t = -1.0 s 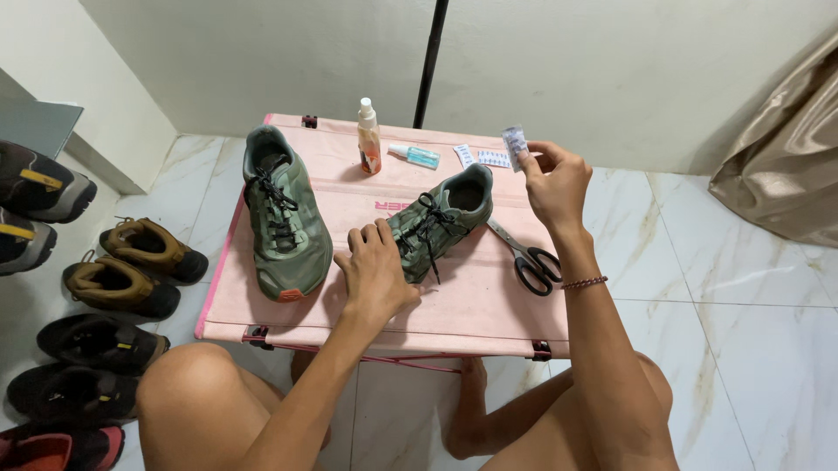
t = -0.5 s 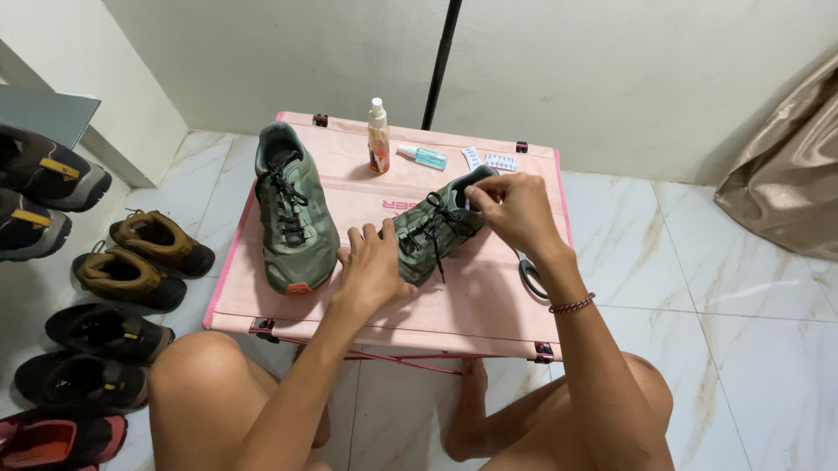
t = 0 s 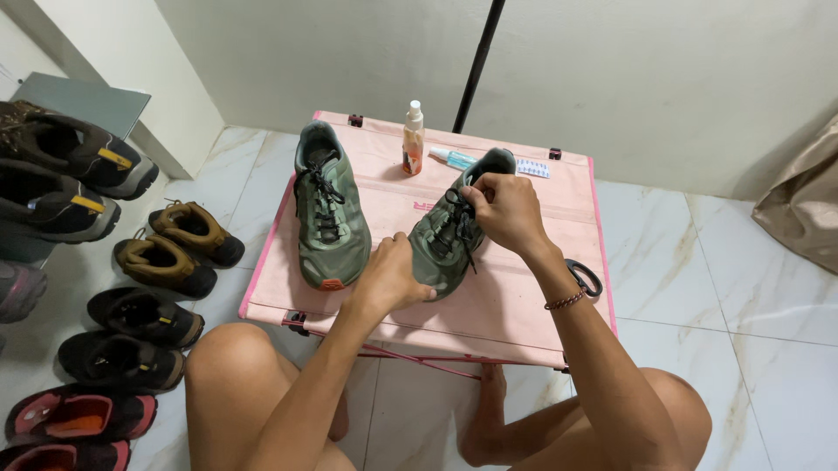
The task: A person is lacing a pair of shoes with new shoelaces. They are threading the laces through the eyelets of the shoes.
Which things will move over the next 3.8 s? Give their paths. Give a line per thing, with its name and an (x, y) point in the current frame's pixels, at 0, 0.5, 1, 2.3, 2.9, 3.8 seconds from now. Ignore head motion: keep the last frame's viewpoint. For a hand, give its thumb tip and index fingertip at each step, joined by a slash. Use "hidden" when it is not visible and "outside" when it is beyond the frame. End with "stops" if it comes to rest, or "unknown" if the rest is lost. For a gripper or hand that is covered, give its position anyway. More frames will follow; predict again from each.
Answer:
green sneaker with black laces: (457, 225) (428, 213) (420, 227) (426, 210) stops
green sneaker with black laces: (329, 209) (329, 209) (329, 209) (524, 219) (488, 231) (492, 230)
left hand: (435, 296)/(402, 248) (416, 300)/(389, 262) (416, 282)/(393, 260) (420, 293)/(390, 256) (440, 242)/(401, 184) (434, 229)/(395, 186)
right hand: (466, 190)/(471, 199) (432, 174)/(439, 188) (367, 156)/(375, 150) (523, 185)/(535, 176) (551, 167)/(543, 168) (475, 227)/(512, 203)

